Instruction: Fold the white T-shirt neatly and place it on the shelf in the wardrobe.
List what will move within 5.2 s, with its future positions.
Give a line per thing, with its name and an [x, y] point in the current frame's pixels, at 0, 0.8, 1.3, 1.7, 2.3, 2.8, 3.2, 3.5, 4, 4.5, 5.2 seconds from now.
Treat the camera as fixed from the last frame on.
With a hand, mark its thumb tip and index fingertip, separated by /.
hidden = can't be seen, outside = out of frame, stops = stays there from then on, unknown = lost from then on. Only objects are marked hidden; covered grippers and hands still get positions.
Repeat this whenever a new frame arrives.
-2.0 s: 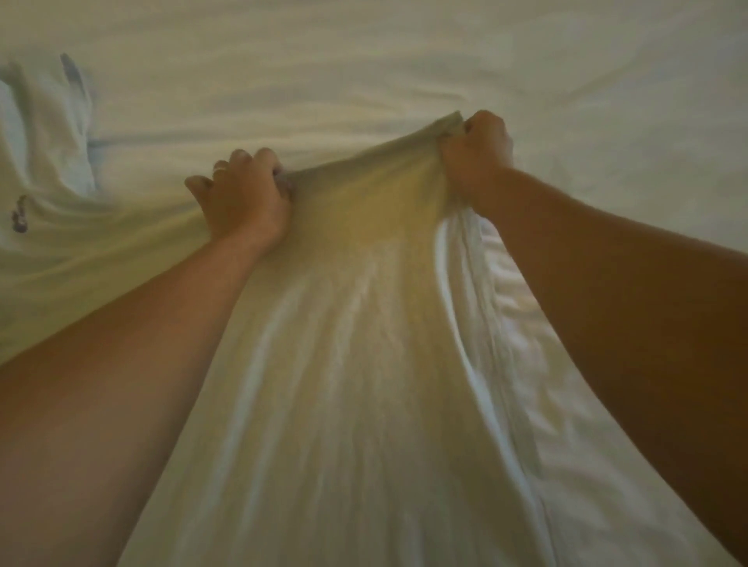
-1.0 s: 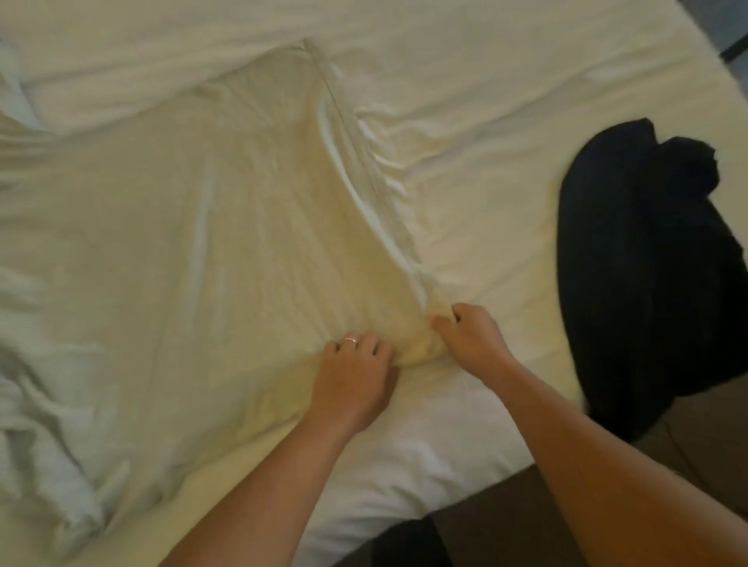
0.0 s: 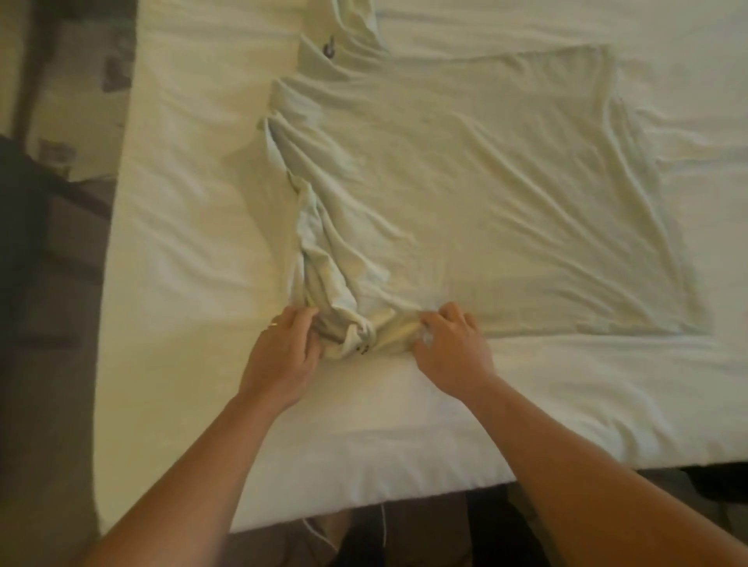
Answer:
white long-sleeved T-shirt: [473, 193] [441, 211] [449, 244] [469, 277] [483, 242] [486, 258] [485, 251] [488, 255] [488, 253] [472, 246] [420, 182]
left hand: [316, 335]/[312, 320] [333, 434]/[321, 432] [360, 522]/[370, 522] outside outside/[368, 549] [352, 423]/[356, 421] [375, 433]/[361, 440] [324, 454]/[335, 450] [342, 484]/[337, 493] [299, 396]/[309, 406] [282, 225]/[281, 259]
right hand: [417, 339]/[422, 324] [424, 373]/[430, 359] [385, 408]/[394, 407] [416, 481]/[394, 470] [462, 537]/[468, 532] [427, 443]/[435, 452] [432, 453]/[447, 461] [437, 469]/[437, 469] [456, 481]/[466, 493] [441, 428]/[444, 428] [352, 229]/[348, 226]

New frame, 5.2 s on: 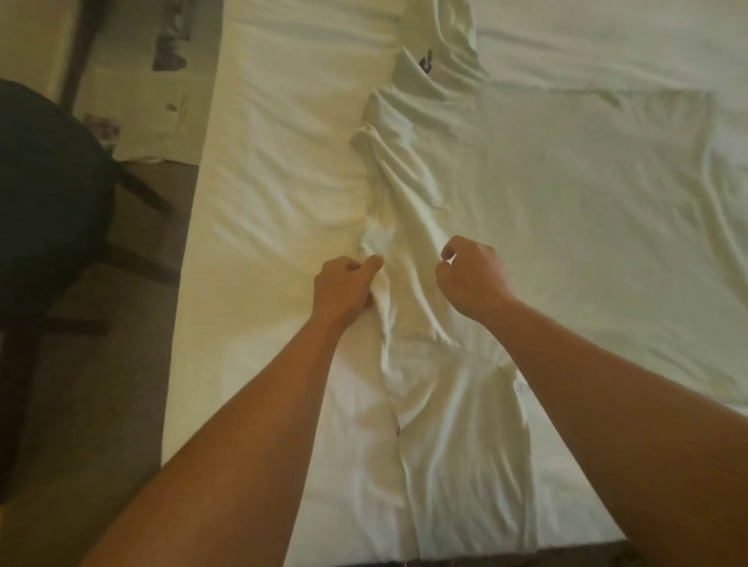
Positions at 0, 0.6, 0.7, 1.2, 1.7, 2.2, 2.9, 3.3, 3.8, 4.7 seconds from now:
white long-sleeved T-shirt: [543, 228] [496, 231] [498, 224] [491, 221] [535, 229] [558, 241] [561, 228] [582, 222] [579, 191] [550, 180]
left hand: [383, 253]/[371, 286] [369, 262]/[365, 271] [365, 255]/[363, 269] [348, 255]/[332, 285] [373, 323]/[376, 359] [380, 404]/[370, 404] [497, 386]/[503, 374] [497, 367]/[507, 377] [498, 278]/[511, 287] [493, 208]/[501, 211]
right hand: [451, 263]/[444, 257] [357, 135]/[349, 125] [353, 134]/[355, 133] [356, 144]/[346, 116] [485, 324]/[484, 318] [524, 424]/[533, 436] outside/[744, 401] outside/[746, 375] [740, 278]/[736, 277] [708, 213]/[695, 213]

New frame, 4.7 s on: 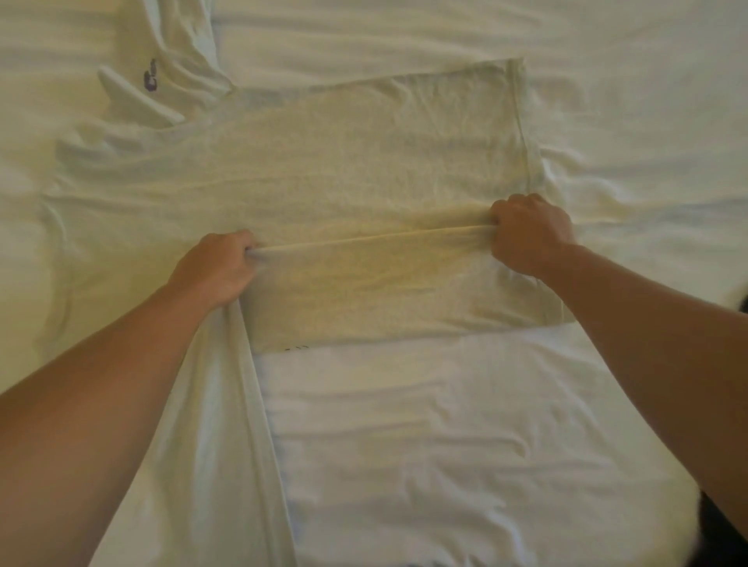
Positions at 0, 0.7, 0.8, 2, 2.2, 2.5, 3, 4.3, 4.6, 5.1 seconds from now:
white long-sleeved T-shirt: [304, 216] [303, 217] [303, 217] [253, 223] [263, 222] [238, 224] [242, 222] [215, 224] [174, 235] [158, 247]
left hand: [245, 258]/[250, 262] [347, 307]/[324, 258] [334, 313]/[312, 264] [84, 205]/[83, 212] [115, 264]/[102, 231] [100, 262]/[87, 222] [99, 257]/[72, 211] [89, 274]/[75, 243] [53, 342]/[69, 351] [25, 365]/[41, 375]
right hand: [506, 227]/[499, 225] [463, 289]/[475, 243] [460, 287]/[475, 242] [204, 280]/[220, 271] [215, 290]/[226, 292] [125, 193]/[144, 198] [124, 208]/[151, 222] [116, 214]/[102, 206] [99, 214]/[100, 213] [89, 264]/[90, 255]

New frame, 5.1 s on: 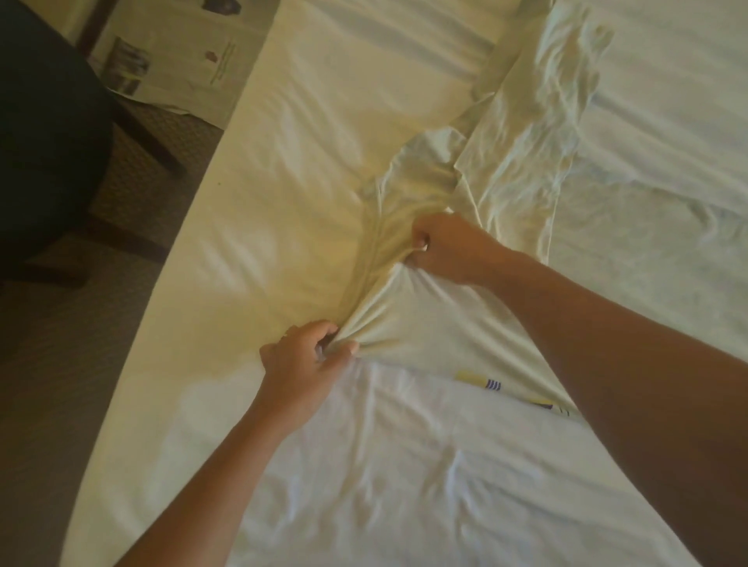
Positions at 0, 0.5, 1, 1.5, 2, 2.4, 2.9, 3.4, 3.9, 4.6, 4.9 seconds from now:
white long-sleeved T-shirt: [549, 292] [564, 286] [553, 285] [581, 304] [582, 295] [565, 294] [585, 288] [586, 294] [606, 287] [599, 290] [607, 292]
left hand: [354, 340]/[341, 349] [354, 329]/[352, 288] [431, 317]/[408, 268] [435, 316]/[407, 270] [471, 323]/[476, 279] [470, 328]/[466, 280] [484, 342]/[468, 291] [530, 339]/[541, 308] [542, 329]/[537, 309] [555, 371]/[542, 343] [571, 383]/[570, 352]
right hand: [404, 257]/[420, 253] [479, 209]/[465, 200] [475, 183]/[465, 179] [577, 264]/[585, 273] [592, 229]/[593, 239] [551, 205]/[559, 199] [739, 313]/[725, 305] [697, 302]/[726, 301] outside outside outside

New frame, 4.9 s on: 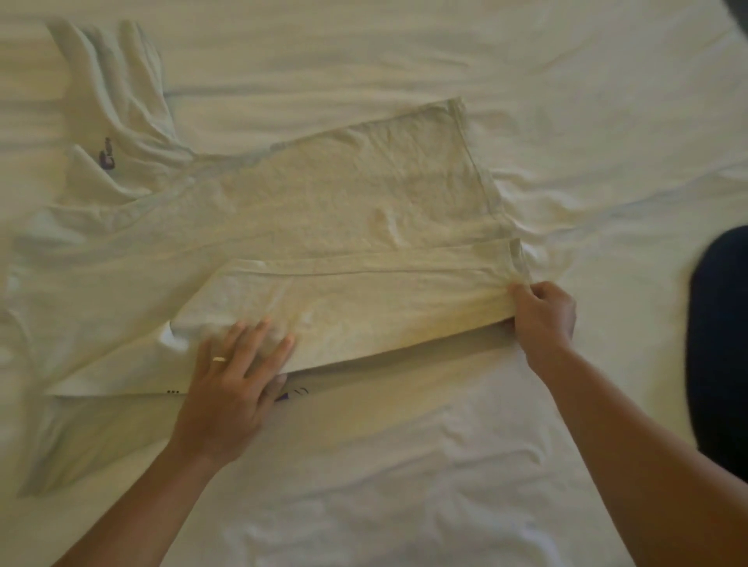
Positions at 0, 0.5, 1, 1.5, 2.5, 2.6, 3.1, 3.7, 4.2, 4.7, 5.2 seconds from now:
white long-sleeved T-shirt: [269, 269] [271, 273] [261, 276] [265, 283] [284, 322] [296, 351] [305, 372] [300, 357] [310, 371] [319, 404] [323, 409]
left hand: [278, 371]/[282, 337] [282, 387]/[288, 349] [183, 368]/[162, 334] [104, 370]/[102, 381] [109, 524]/[184, 440] outside/[199, 482] [235, 475]/[212, 470] [243, 288]/[229, 250] [196, 320]/[200, 305] [221, 418]/[228, 420] [311, 394]/[279, 386]
right hand: [520, 289]/[516, 302] [459, 302]/[470, 270] [319, 294]/[316, 275] [226, 267]/[226, 266] [497, 392]/[466, 362] [515, 427]/[480, 395] [452, 349]/[461, 349] [412, 230]/[402, 192] [465, 228]/[457, 215] [541, 324]/[529, 315] [465, 331]/[471, 316]

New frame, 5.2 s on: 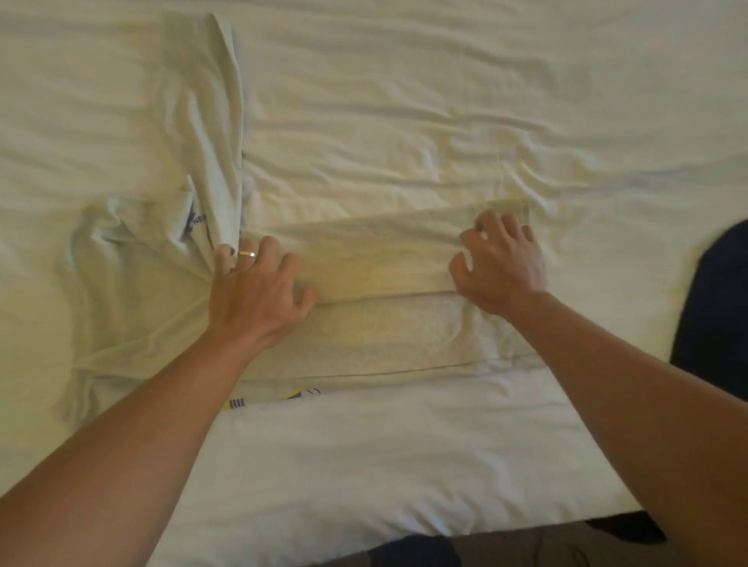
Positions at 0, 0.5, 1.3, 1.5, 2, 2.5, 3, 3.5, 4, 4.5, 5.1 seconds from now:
white long-sleeved T-shirt: [316, 304] [306, 308] [275, 321] [248, 317] [254, 333] [246, 342] [234, 353] [243, 349] [232, 344] [268, 329] [247, 324]
left hand: [307, 286]/[280, 278] [330, 308]/[308, 260] [177, 372]/[149, 331] [157, 383]/[140, 334] [113, 415]/[113, 356] [112, 417]/[105, 353] [101, 413]/[106, 351] [108, 436]/[95, 353] [62, 371]/[87, 329] [76, 247]/[80, 232] [119, 315]/[116, 263]
right hand: [460, 257]/[469, 250] [437, 267]/[457, 219] [166, 171]/[175, 174] [103, 336]/[112, 338] [119, 299]/[132, 305] [109, 392]/[155, 383] [69, 483]/[129, 491] [118, 410]/[130, 408] [89, 352]/[105, 340] [196, 252]/[199, 229] [143, 343]/[163, 311]

